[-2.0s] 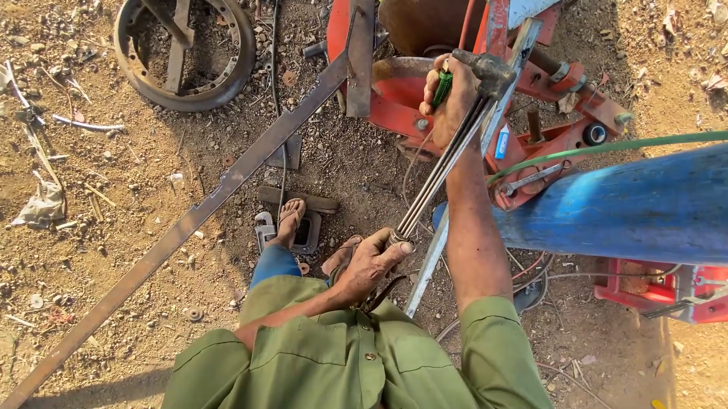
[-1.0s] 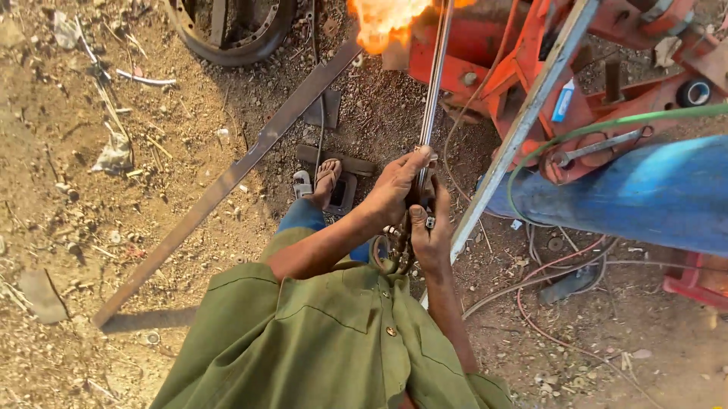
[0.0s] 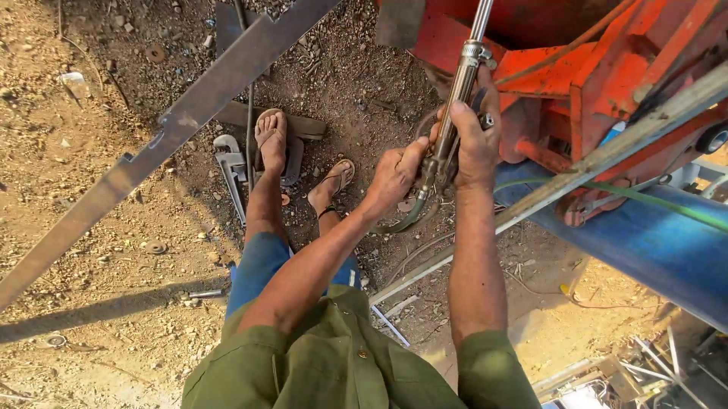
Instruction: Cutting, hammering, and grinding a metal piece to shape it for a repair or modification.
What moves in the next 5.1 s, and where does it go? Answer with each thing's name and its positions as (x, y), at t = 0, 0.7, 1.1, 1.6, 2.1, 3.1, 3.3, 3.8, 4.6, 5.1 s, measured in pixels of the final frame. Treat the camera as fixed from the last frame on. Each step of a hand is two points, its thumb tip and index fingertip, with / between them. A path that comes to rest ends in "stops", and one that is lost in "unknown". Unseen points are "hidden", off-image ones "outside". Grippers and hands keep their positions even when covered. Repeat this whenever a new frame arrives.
metal gas cutting torch: (461, 91) (455, 96) (460, 101) (461, 107) (460, 103) (456, 84) (455, 84) (455, 81) stops
green lighter with metal top: (487, 119) (490, 97) (494, 98) (497, 93) (495, 87) (496, 75) (494, 72) (494, 77) (489, 70) (487, 70)
left hand: (418, 140)/(423, 174) (407, 121)/(418, 147) (431, 156)/(435, 170) (433, 157)/(440, 174) (457, 178)/(456, 179) (426, 119)/(428, 126) (426, 119)/(430, 124) (421, 96)/(428, 93) (450, 83)/(440, 48) (455, 93)/(437, 53)
right hand: (458, 104)/(481, 69) (461, 80)/(482, 43) (465, 83)/(468, 60) (470, 80)/(475, 58) (473, 72)/(473, 52) (482, 54)/(475, 39) (478, 50)/(470, 41) (478, 56)/(472, 40) (469, 51)/(468, 33) (467, 52)/(467, 27)

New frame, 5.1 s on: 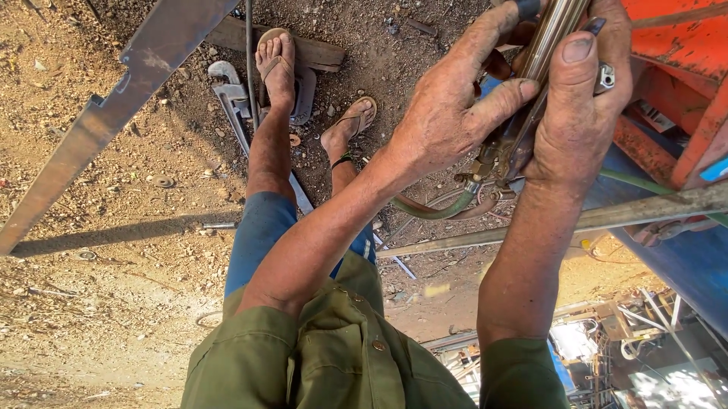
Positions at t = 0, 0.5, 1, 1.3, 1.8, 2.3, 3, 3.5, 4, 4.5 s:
right hand: (576, 44)/outside (579, 46)/outside (575, 42)/outside (572, 41)/outside (565, 40)/outside (558, 37)/outside (558, 39)/outside (587, 41)/outside (572, 47)/outside (565, 43)/outside

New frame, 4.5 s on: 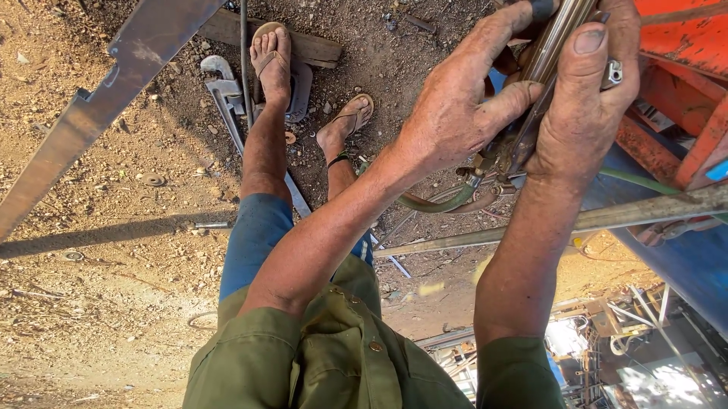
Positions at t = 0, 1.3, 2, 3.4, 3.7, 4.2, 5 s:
green lighter with metal top: (612, 74) (609, 71) (607, 72) (600, 76) (600, 76) (598, 77) (594, 79)
left hand: (532, 90)/(534, 9) (528, 90)/(533, 9) (526, 89)/(524, 13) (525, 91)/(521, 18) (523, 92)/(526, 18) (524, 93)/(527, 19) (520, 94)/(519, 23)
right hand: (589, 36)/outside (579, 31)/outside (576, 36)/outside (570, 40)/outside (569, 40)/outside (568, 40)/outside (562, 42)/outside

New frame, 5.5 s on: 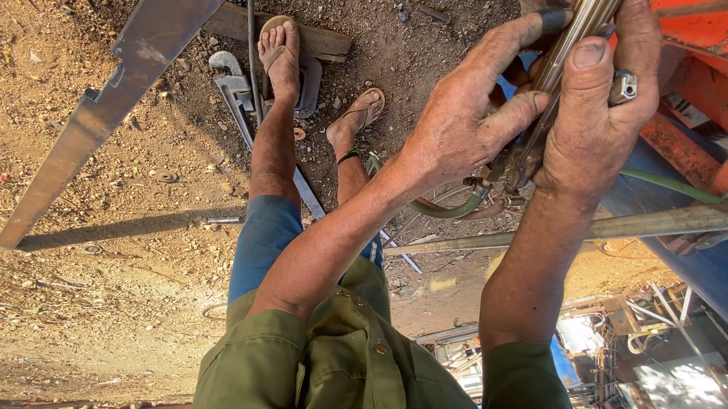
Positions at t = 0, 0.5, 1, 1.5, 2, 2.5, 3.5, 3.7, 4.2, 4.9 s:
green lighter with metal top: (623, 87) (622, 89) (620, 89) (617, 91) (615, 92) (612, 93) (610, 93) stops
left hand: (540, 98)/(542, 20) (539, 101)/(542, 24) (540, 100)/(542, 23) (536, 101)/(544, 23) (535, 102)/(539, 26) (534, 103)/(543, 26) (533, 102)/(535, 29) (532, 103)/(536, 28) (532, 103)/(533, 30) (532, 104)/(532, 34)
right hand: (591, 47)/outside (588, 46)/outside (588, 47)/outside (583, 52)/outside (578, 52)/outside (578, 54)/outside (575, 55)/outside stops

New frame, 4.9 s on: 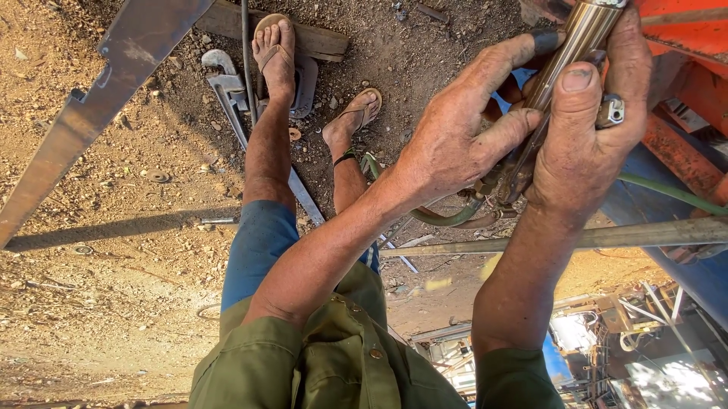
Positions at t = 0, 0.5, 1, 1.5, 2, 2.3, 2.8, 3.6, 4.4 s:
green lighter with metal top: (611, 111) (608, 113) (608, 114) (606, 114) (605, 117) (603, 117) (601, 120) stops
right hand: (577, 72)/(624, 12) (574, 73)/(618, 14) (574, 73)/(617, 15) (572, 76)/(615, 18) (572, 76)/(615, 17) (572, 79)/(613, 24) (569, 81)/(613, 29) stops

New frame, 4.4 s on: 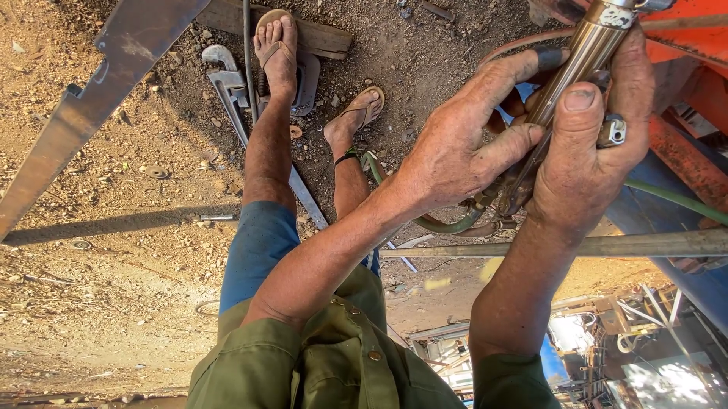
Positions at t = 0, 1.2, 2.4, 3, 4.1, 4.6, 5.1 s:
metal gas cutting torch: (565, 80) (566, 77) (566, 75) (569, 63) (568, 65) (565, 66) (563, 68)
green lighter with metal top: (613, 132) (611, 133) (604, 134) (599, 134) (594, 137) (590, 139) (587, 142)
left hand: (536, 131)/(544, 57) (535, 130)/(534, 61) (532, 130)/(546, 61) (559, 83)/(558, 9) (554, 87)/(554, 15) (549, 87)/(548, 16) (546, 90)/(547, 19)
right hand: (578, 92)/(630, 33) (579, 91)/(629, 40) (572, 95)/(621, 42) (577, 98)/(610, 38) (567, 98)/(610, 48) (564, 99)/(609, 52) (562, 102)/(605, 54)

